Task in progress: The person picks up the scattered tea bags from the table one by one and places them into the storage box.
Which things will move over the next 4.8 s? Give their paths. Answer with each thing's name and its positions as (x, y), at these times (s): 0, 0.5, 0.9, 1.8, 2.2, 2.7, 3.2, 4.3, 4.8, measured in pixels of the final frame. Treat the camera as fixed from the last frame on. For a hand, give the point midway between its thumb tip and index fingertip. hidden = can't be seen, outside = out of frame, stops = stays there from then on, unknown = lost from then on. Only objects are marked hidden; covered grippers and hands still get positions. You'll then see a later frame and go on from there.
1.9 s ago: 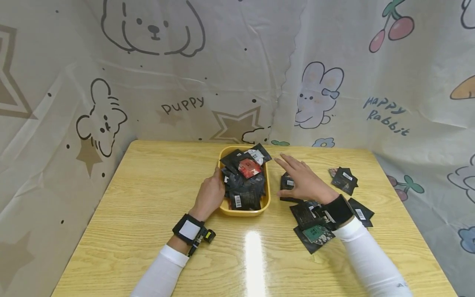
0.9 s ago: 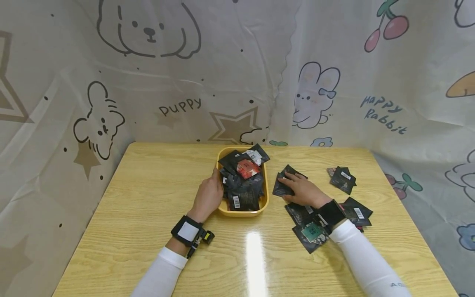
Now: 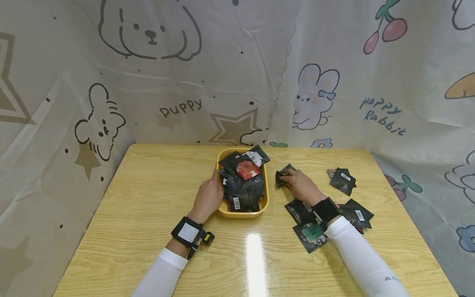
black tea bag with barcode: (281, 179) (273, 162) (248, 183) (243, 203) stops
black tea bag with barcode: (289, 171) (289, 171) (289, 171) (289, 171) (288, 176) (291, 172) (269, 158) (239, 182) (239, 182)
right hand: (276, 180) (269, 164) (240, 179) (275, 160) (280, 178) (287, 173) (264, 158) (272, 166) (323, 175)

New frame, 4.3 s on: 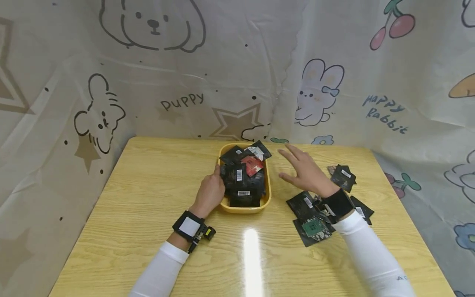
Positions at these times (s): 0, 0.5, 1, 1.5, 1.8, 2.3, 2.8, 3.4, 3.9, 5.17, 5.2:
black tea bag with barcode: (344, 177) (339, 175) (331, 175) (312, 169) (296, 155) (253, 165) (252, 172) (252, 172) (252, 172) hidden hidden
yellow-label tea bag: (332, 170) (333, 170) (325, 173) (309, 179) (312, 174) stops
black tea bag with barcode: (361, 210) (361, 210) (361, 210) (361, 210) (361, 210) (361, 210) (361, 210) (353, 212) (314, 194) (252, 169) (251, 169)
green-label tea bag: (326, 206) (326, 206) (326, 206) (326, 206) (326, 206) (326, 206) (326, 206) (326, 206) (295, 193) hidden hidden
right hand: (274, 162) (324, 172) (319, 174) (300, 167) (285, 153) (245, 165) (274, 174) (324, 209) (299, 189) (246, 164) (244, 165)

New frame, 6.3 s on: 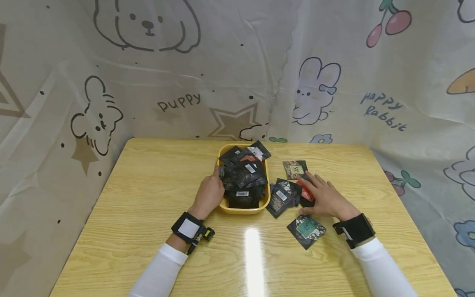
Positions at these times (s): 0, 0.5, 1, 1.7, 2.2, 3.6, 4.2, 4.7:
red-label tea bag: (307, 193) (308, 193) (309, 194) (315, 186) (276, 166) (244, 203) stops
black tea bag with barcode: hidden hidden hidden (321, 197) (321, 197) (318, 194) (316, 188) (281, 161)
right hand: (291, 193) (296, 191) (296, 191) (302, 180) (268, 168) (305, 194) (308, 186) (277, 164)

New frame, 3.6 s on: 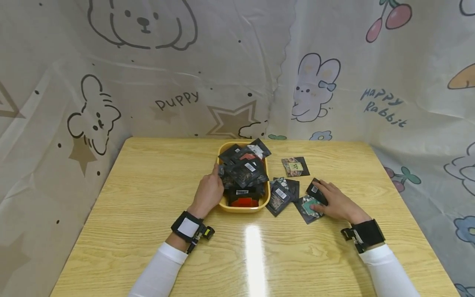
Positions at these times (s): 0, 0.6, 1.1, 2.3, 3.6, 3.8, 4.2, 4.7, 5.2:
black tea bag with barcode: (318, 191) (316, 186) (281, 159) (245, 180) stops
green-label tea bag: (310, 208) (310, 208) (310, 208) (314, 201) (311, 183) (304, 166) (261, 150) (246, 156) (244, 160)
right hand: (305, 192) (308, 184) (277, 162) (291, 183) (308, 183) (300, 167) (260, 148) (238, 152) (259, 152)

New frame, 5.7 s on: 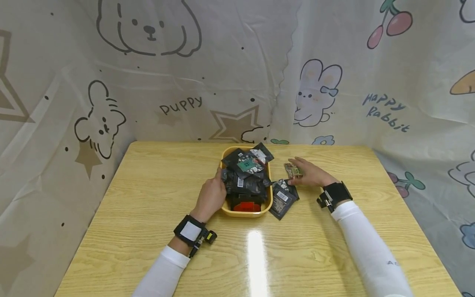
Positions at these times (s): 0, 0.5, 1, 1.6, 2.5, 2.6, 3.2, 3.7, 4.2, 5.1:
yellow-label tea bag: (294, 170) (292, 174) (296, 162) (255, 165) (245, 188) (245, 188) (245, 188) (245, 188) (245, 188) hidden
black tea bag with barcode: (282, 202) (282, 202) (282, 202) (282, 202) (282, 202) (282, 202) (281, 206) (286, 186) (264, 164) (247, 188)
green-label tea bag: (286, 186) (286, 186) (286, 186) (286, 186) (286, 186) (286, 186) (291, 187) (298, 202) stops
right hand: (282, 170) (282, 173) (289, 158) (247, 160) (267, 161) (272, 170) (276, 202) (283, 184) (263, 163) (262, 174)

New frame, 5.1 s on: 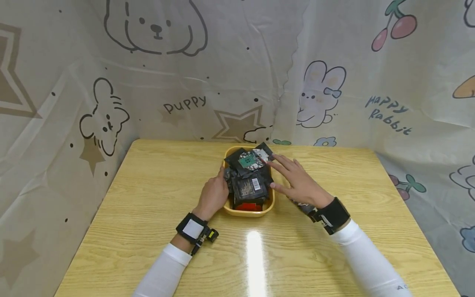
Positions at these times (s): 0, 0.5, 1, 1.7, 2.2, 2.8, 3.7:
green-label tea bag: (301, 205) (300, 197) (302, 195) (284, 154) (248, 166) stops
black tea bag with barcode: hidden hidden hidden (301, 200) (301, 200) (301, 200) (295, 186)
right hand: (265, 174) (292, 197) (294, 194) (280, 157) (241, 167) (277, 168) (291, 185)

